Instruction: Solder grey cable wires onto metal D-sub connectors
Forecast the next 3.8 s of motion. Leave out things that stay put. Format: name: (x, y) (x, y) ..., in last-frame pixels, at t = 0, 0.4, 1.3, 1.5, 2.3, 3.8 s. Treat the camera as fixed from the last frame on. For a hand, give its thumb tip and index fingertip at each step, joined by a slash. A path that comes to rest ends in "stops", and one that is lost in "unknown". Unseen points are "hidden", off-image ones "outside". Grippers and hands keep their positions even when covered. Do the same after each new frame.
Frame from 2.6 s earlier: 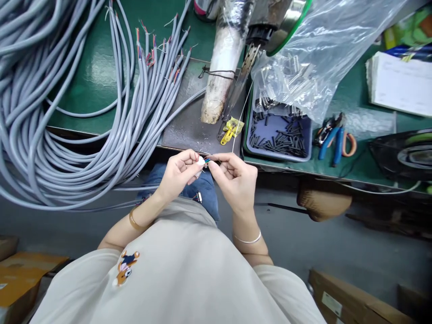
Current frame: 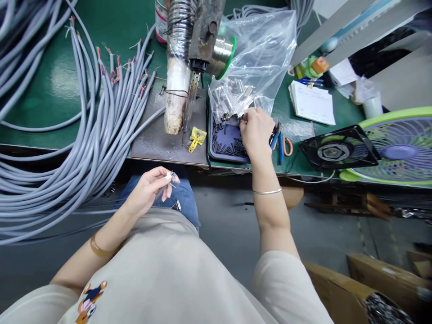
grey cable with stripped coloured wires: (170, 177) (191, 193) (178, 163) (179, 161) (180, 163) (178, 153)
metal D-sub connector: hidden (231, 135) (221, 161) (200, 154) (195, 156) (188, 149)
thin silver solder wire: hidden hidden (217, 139) (204, 133) (204, 134) (197, 122)
left hand: (176, 177)/(169, 181) (196, 191)/(188, 195) (186, 163)/(175, 168) (185, 161)/(179, 165) (186, 163)/(180, 167) (183, 154)/(176, 157)
right hand: (245, 120)/(242, 119) (237, 139)/(237, 140) (224, 162)/(233, 169) (203, 164)/(199, 164) (201, 162)/(204, 165) (190, 155)/(193, 161)

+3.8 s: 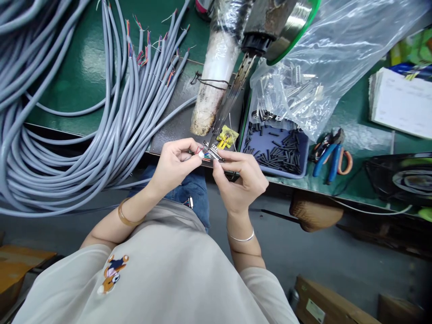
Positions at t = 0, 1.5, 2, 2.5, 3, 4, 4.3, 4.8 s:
grey cable with stripped coloured wires: (200, 156) (201, 159) (201, 157) (200, 155) (200, 156) (201, 155) (200, 156) (203, 166)
thin silver solder wire: (230, 121) (233, 139) (232, 139) (229, 135) (228, 136) (230, 128) (234, 128) (232, 132)
left hand: (206, 157)/(198, 160) (206, 160)/(200, 165) (205, 159)/(199, 165) (203, 157)/(198, 164) (204, 158)/(197, 162) (205, 157)/(198, 162) (204, 159)/(197, 163) (206, 167)/(201, 171)

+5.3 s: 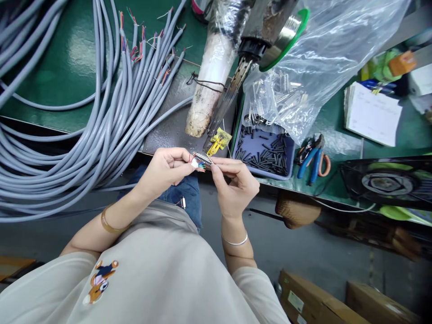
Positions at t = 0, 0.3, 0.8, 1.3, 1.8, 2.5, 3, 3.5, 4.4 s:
grey cable with stripped coloured wires: (195, 164) (193, 159) (194, 155) (194, 156) (193, 157) (193, 155) (193, 156) (191, 165) (193, 152)
metal D-sub connector: (203, 160) (203, 154) (204, 152) (205, 151) (204, 155) (202, 151) (202, 155) (205, 163) (203, 148)
left hand: (200, 166)/(191, 170) (198, 161)/(192, 165) (198, 157)/(192, 161) (197, 158)/(191, 162) (200, 159)/(191, 162) (199, 158)/(191, 161) (198, 160)/(191, 161) (200, 168)/(188, 165) (201, 155)/(191, 154)

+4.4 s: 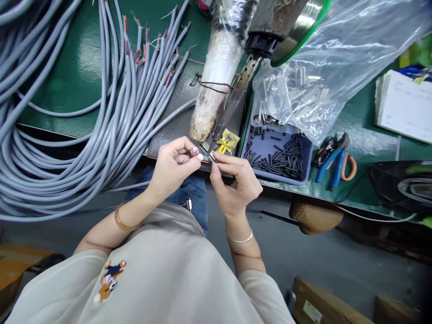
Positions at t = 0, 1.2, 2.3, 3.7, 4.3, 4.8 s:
grey cable with stripped coloured wires: (198, 156) (197, 156) (199, 165) (199, 157) (196, 155) (196, 153)
metal D-sub connector: (208, 152) (206, 152) (212, 164) (206, 155) (204, 151) (205, 150)
left hand: (206, 159)/(195, 159) (207, 160)/(196, 159) (213, 172)/(199, 166) (208, 161)/(195, 160) (210, 159)/(196, 159) (208, 156)/(198, 157)

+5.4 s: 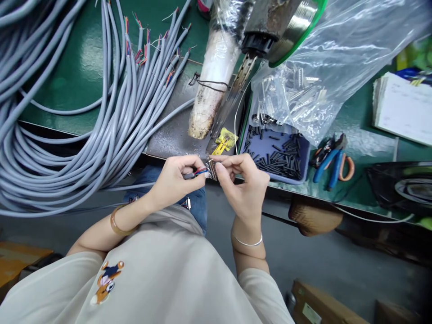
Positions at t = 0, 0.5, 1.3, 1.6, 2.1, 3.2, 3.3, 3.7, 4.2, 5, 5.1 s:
grey cable with stripped coloured wires: (196, 174) (194, 174) (189, 177) (190, 179) (193, 167) (194, 160) stops
metal D-sub connector: (212, 169) (204, 169) (203, 173) (206, 168) (202, 160) (207, 153) (206, 153) (208, 150) (209, 151) (204, 151) (205, 151)
thin silver solder wire: (236, 126) (249, 148) (225, 152) (266, 166) (222, 150) (235, 125) (235, 125) (233, 125) (232, 127) stops
left hand: (207, 178)/(201, 178) (203, 180)/(194, 174) (199, 182)/(194, 178) (197, 186)/(200, 180) (201, 172)/(194, 169) (202, 162)/(195, 160) (201, 161)/(194, 160) (201, 159)/(195, 159) (205, 159)/(195, 160) (197, 161)/(195, 160) (197, 161)/(195, 160)
right hand: (217, 165)/(220, 170) (249, 179)/(251, 171) (216, 186)/(216, 189) (293, 217)/(317, 221) (209, 173)/(207, 175) (210, 168)/(210, 175) (210, 167)/(210, 174) stops

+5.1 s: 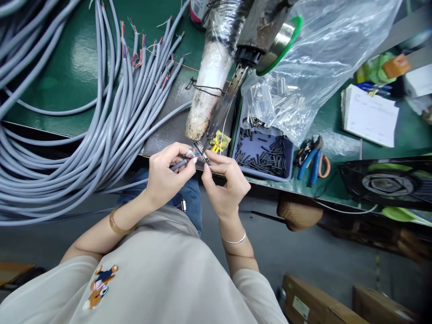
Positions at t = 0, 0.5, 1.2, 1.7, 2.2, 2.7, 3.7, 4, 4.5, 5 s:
grey cable with stripped coloured wires: (189, 160) (190, 155) (189, 171) (170, 176) (185, 190) (188, 181) (187, 185) (189, 188) (187, 189) (188, 186)
metal D-sub connector: (201, 152) (203, 148) (208, 160) (187, 163) (202, 188) (202, 172) (208, 176) (206, 179) (203, 177) (205, 172)
thin silver solder wire: (223, 128) (220, 138) (227, 134) (224, 175) (260, 137) (263, 129) (227, 153) (232, 144) (227, 150) (229, 148)
left hand: (193, 161)/(192, 160) (193, 157)/(193, 159) (194, 177)/(194, 169) (175, 179)/(179, 173) (188, 200)/(194, 196) (197, 185)/(188, 184) (188, 189)/(196, 185) (190, 194)/(202, 188) (194, 194)/(201, 194) (195, 188)/(197, 189)
right hand: (205, 165)/(205, 171) (204, 162)/(205, 166) (212, 169)/(214, 175) (180, 194)/(185, 191) (249, 161)/(246, 170) (274, 145)/(269, 143) (193, 182)/(195, 188) (210, 175)/(210, 172) (207, 177)/(200, 169) (211, 176)/(204, 167)

